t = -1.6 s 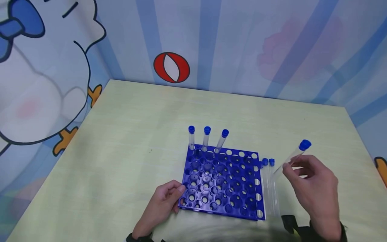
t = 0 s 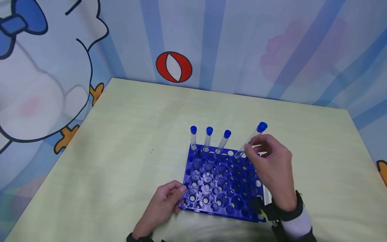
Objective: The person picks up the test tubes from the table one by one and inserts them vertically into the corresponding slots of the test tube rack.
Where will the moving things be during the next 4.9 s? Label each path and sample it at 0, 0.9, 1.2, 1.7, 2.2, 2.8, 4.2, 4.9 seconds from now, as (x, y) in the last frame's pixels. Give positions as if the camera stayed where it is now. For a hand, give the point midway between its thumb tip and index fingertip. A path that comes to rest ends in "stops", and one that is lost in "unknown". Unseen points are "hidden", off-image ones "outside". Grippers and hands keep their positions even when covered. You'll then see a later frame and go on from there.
clear test tube with blue cap: (250, 141) (239, 140) (236, 143) (235, 146) stops
right hand: (244, 142) (234, 141) (232, 144) (231, 147) (230, 147) (232, 148) (269, 170) (271, 182)

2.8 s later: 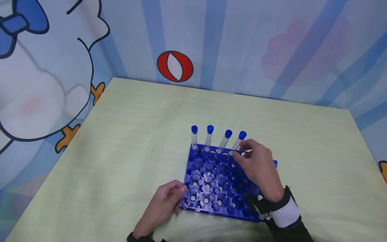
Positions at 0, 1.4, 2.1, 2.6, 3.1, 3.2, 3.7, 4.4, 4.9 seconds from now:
clear test tube with blue cap: (277, 191) (277, 191) (277, 189) (278, 190) (279, 190) (279, 190) (282, 189) (288, 179) (293, 175)
right hand: (233, 148) (270, 170) (272, 183) (271, 185) (271, 187) (271, 187) (273, 185) (279, 176) (281, 175)

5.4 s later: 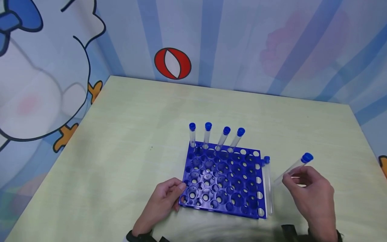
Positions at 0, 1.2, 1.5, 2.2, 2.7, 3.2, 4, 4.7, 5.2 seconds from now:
clear test tube with blue cap: (290, 171) (274, 144) (266, 140) (258, 139) (255, 140) (252, 142) (248, 144) stops
right hand: (280, 168) (263, 146) (257, 143) (249, 141) (246, 143) (244, 146) (242, 148) (242, 148) (254, 151)

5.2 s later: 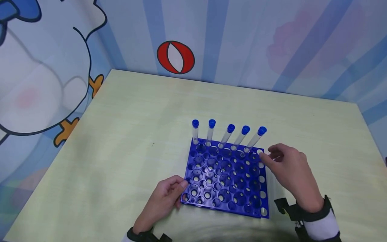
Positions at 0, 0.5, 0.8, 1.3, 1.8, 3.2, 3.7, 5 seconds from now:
clear test tube with blue cap: (273, 186) (273, 186) (274, 185) (277, 185) (280, 184) (291, 165) (292, 157) (279, 139)
right hand: (258, 150) (268, 176) (267, 179) (269, 180) (271, 179) (282, 163) (282, 155) (270, 139)

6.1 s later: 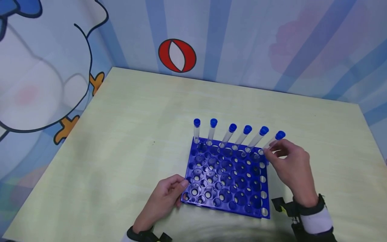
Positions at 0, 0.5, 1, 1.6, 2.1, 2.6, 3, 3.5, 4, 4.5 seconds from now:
clear test tube with blue cap: (269, 187) (269, 187) (269, 187) (269, 187) (269, 187) (272, 188) (274, 190) (277, 189) (284, 184) (293, 176)
right hand: (260, 146) (260, 146) (259, 147) (267, 164) (264, 177) (265, 180) (267, 182) (268, 181) (276, 176) (283, 174)

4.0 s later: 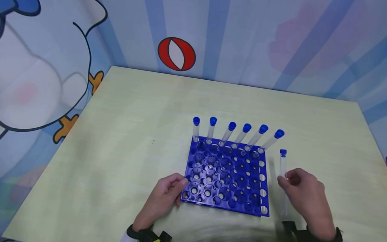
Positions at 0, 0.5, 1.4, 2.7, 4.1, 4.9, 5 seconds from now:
clear test tube with blue cap: (284, 182) (292, 174) (293, 168) (234, 147) (200, 141) (194, 142) (193, 144)
right hand: (275, 174) (283, 173) (283, 164) (230, 148) (198, 139) (192, 140) (192, 141)

